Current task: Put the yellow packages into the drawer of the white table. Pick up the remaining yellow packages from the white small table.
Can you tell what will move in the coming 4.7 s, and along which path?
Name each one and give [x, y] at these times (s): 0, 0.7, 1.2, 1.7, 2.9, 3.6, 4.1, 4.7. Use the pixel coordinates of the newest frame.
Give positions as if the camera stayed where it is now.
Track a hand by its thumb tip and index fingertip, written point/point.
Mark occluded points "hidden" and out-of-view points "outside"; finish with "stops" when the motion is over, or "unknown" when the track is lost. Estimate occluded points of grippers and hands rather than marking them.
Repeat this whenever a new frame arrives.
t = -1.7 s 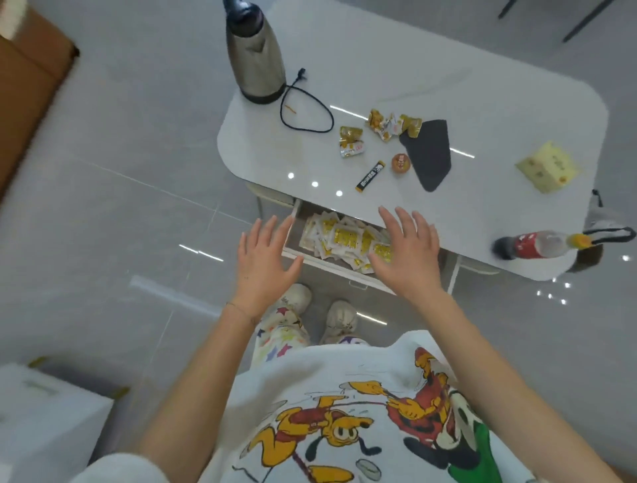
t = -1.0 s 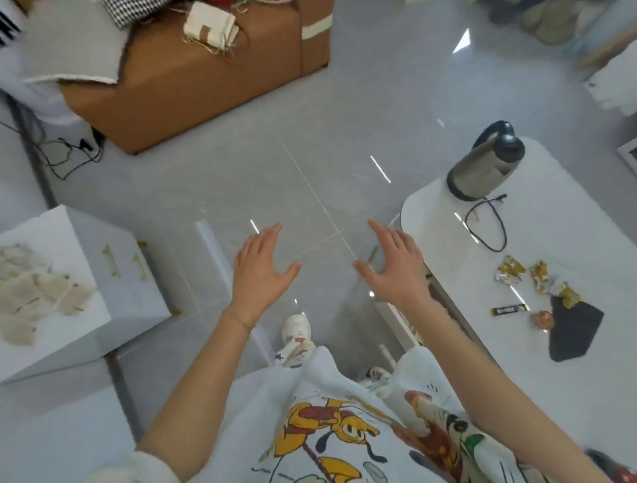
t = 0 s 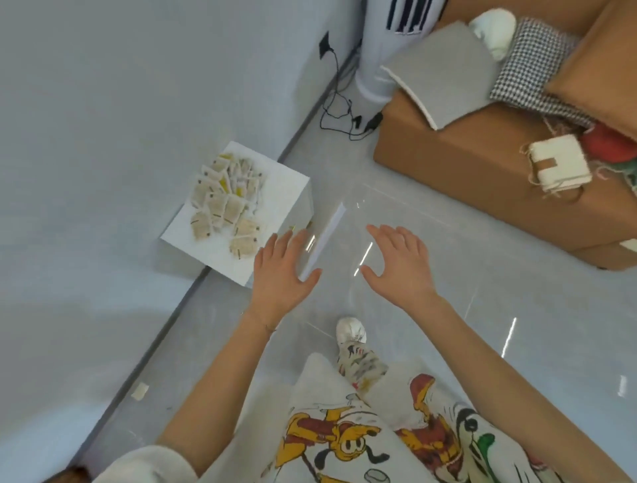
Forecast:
bunch of yellow and white packages: hidden [196, 222] [196, 222] [198, 223] [193, 234] [158, 260] [171, 410] outside
bunch of yellow and white packages: hidden hidden [232, 171] [248, 183] [254, 181] [164, 198] [146, 333] outside
left hand: [318, 268]/[301, 232] [224, 233]/[200, 218] [214, 229]/[191, 224] [239, 218]/[207, 212] [198, 229]/[184, 234] [162, 252]/[143, 267] [169, 401]/[163, 435] outside
right hand: [363, 264]/[373, 223] [273, 195]/[267, 162] [255, 189]/[255, 168] [246, 196]/[258, 189] [260, 187]/[261, 179] [170, 200]/[158, 185] [148, 328]/[123, 319] outside

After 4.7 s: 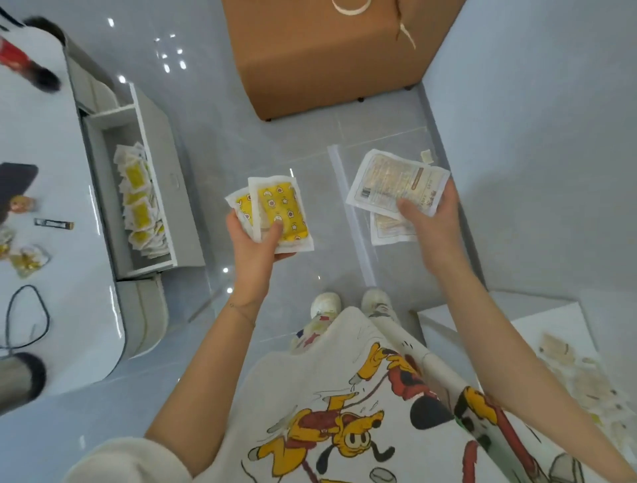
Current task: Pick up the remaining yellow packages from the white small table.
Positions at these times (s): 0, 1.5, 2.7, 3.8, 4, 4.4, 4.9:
bunch of yellow and white packages: [273, 212] [31, 199] [118, 228] hidden hidden hidden hidden
bunch of yellow and white packages: [397, 192] [78, 77] [111, 176] hidden hidden hidden hidden
left hand: [279, 222]/[252, 206] [33, 197]/[15, 213] [121, 215]/[114, 231] [66, 271]/[49, 317] [129, 319]/[127, 372] [281, 434]/outside outside
right hand: [399, 203]/[426, 176] [85, 78]/[81, 55] [120, 176]/[106, 163] [2, 241]/outside [53, 304]/[14, 351] [206, 446]/outside outside

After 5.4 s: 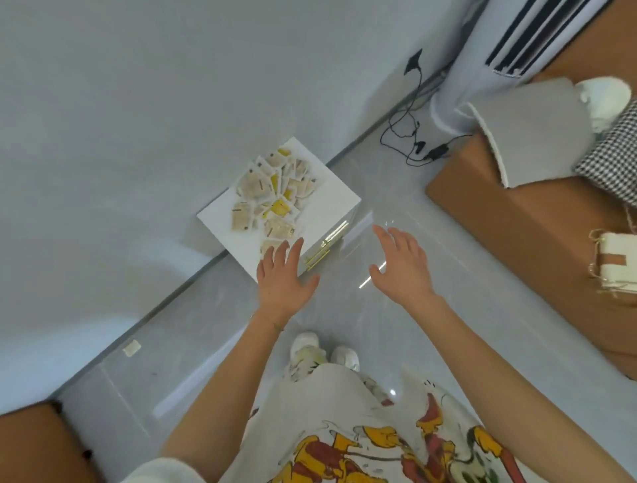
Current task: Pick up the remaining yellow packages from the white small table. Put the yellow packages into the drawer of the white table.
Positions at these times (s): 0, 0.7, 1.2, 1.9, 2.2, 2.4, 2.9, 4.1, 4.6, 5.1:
bunch of yellow and white packages: hidden [233, 194] [240, 210] [251, 218] [256, 222] [262, 225] [233, 227] [185, 300] outside outside
bunch of yellow and white packages: hidden [255, 173] [260, 185] [290, 184] [297, 192] [296, 192] [292, 173] [192, 228] [119, 393] outside
left hand: [317, 272]/[298, 239] [257, 212]/[236, 201] [247, 210]/[228, 209] [253, 222]/[244, 220] [272, 228]/[241, 220] [262, 226]/[238, 224] [227, 225]/[222, 224] [169, 308]/[152, 322] outside outside
right hand: [374, 264]/[381, 224] [292, 195]/[296, 170] [264, 187]/[280, 163] [306, 188]/[309, 185] [303, 195]/[312, 193] [303, 196]/[307, 193] [300, 180]/[304, 172] [196, 223]/[189, 203] [118, 389]/[107, 362] outside

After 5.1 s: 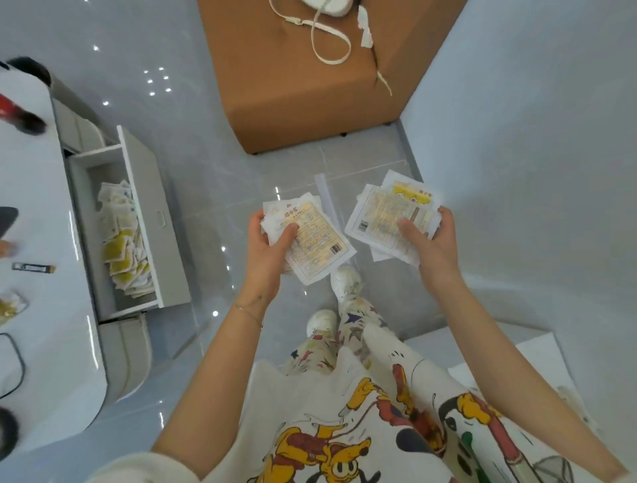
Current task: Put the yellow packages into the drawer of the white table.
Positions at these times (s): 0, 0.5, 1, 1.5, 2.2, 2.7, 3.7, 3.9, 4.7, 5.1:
bunch of yellow and white packages: [308, 237] [194, 192] [115, 187] [11, 229] [116, 265] [114, 273] hidden hidden hidden hidden
bunch of yellow and white packages: [394, 218] [273, 130] [163, 115] [38, 135] [106, 208] [106, 218] hidden hidden hidden hidden
left hand: [294, 225]/[278, 211] [176, 189]/[159, 188] [91, 187]/[78, 199] outside [107, 270]/[109, 284] [112, 273]/[107, 293] [19, 317]/[9, 364] [67, 373]/[85, 419] outside outside
right hand: [400, 222]/[419, 206] [278, 129]/[289, 108] [166, 112]/[166, 91] [39, 131]/[34, 112] [102, 204]/[101, 193] [107, 210]/[93, 201] outside outside outside outside

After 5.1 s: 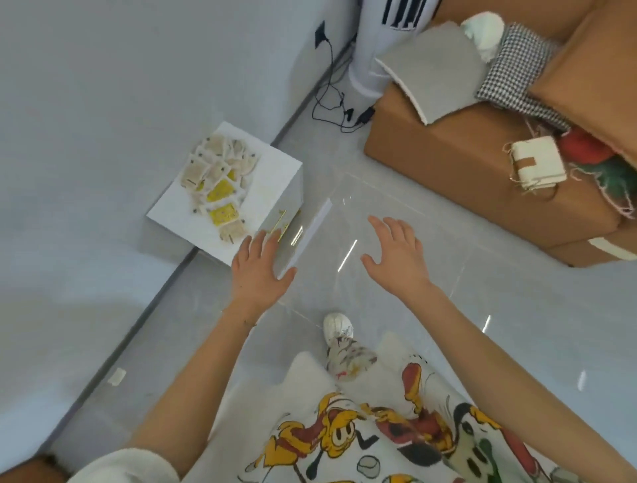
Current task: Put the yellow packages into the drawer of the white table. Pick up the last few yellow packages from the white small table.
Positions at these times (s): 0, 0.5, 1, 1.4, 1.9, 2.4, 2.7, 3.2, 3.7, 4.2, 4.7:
bunch of yellow and white packages: [228, 222] [228, 222] [228, 222] [228, 222] [229, 216] [227, 217] [226, 219] [208, 205] [186, 211] [177, 335] outside
bunch of yellow and white packages: hidden hidden hidden [236, 154] [247, 164] [256, 173] [250, 171] [242, 156] [177, 161] [142, 279] [125, 443]
left hand: [293, 265]/[274, 232] [217, 215]/[188, 196] [207, 205]/[173, 190] [235, 214]/[199, 205] [234, 218]/[201, 216] [224, 217]/[218, 223] [222, 217]/[212, 224] [205, 205]/[196, 209] [181, 212]/[172, 225] [177, 339]/[171, 363] outside
right hand: [366, 251]/[375, 213] [288, 169]/[285, 139] [249, 148]/[246, 125] [242, 161]/[242, 142] [239, 166]/[249, 146] [266, 177]/[264, 171] [245, 169]/[253, 160] [245, 154]/[247, 146] [187, 160]/[176, 146] [151, 273]/[128, 262] [134, 436]/[99, 430]

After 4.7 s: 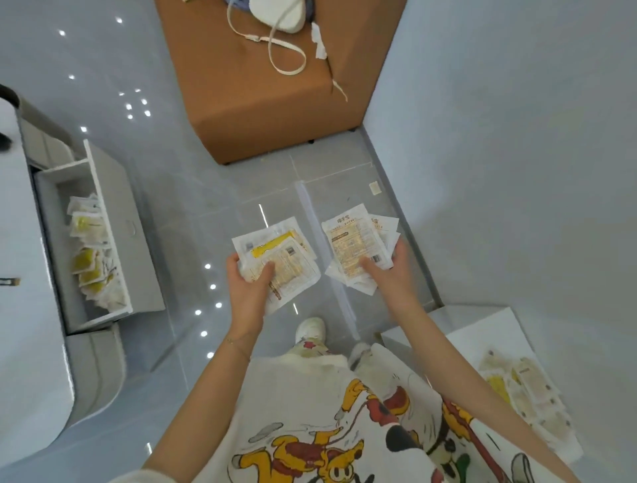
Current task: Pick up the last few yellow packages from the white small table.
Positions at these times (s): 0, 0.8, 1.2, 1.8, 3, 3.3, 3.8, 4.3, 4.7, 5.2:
bunch of yellow and white packages: [277, 262] [163, 213] [99, 232] outside [102, 288] [73, 280] hidden hidden hidden hidden
bunch of yellow and white packages: [359, 246] [237, 149] [149, 141] outside [89, 242] [62, 236] hidden hidden hidden hidden
left hand: [270, 264]/[252, 253] [155, 215]/[134, 221] [86, 233]/[67, 250] outside [97, 291]/[98, 303] [72, 277]/[62, 293] outside outside [42, 423]/outside outside
right hand: [361, 259]/[382, 237] [244, 154]/[247, 131] [155, 142]/[151, 122] outside [89, 236]/[82, 230] [67, 230]/[47, 224] outside outside outside outside

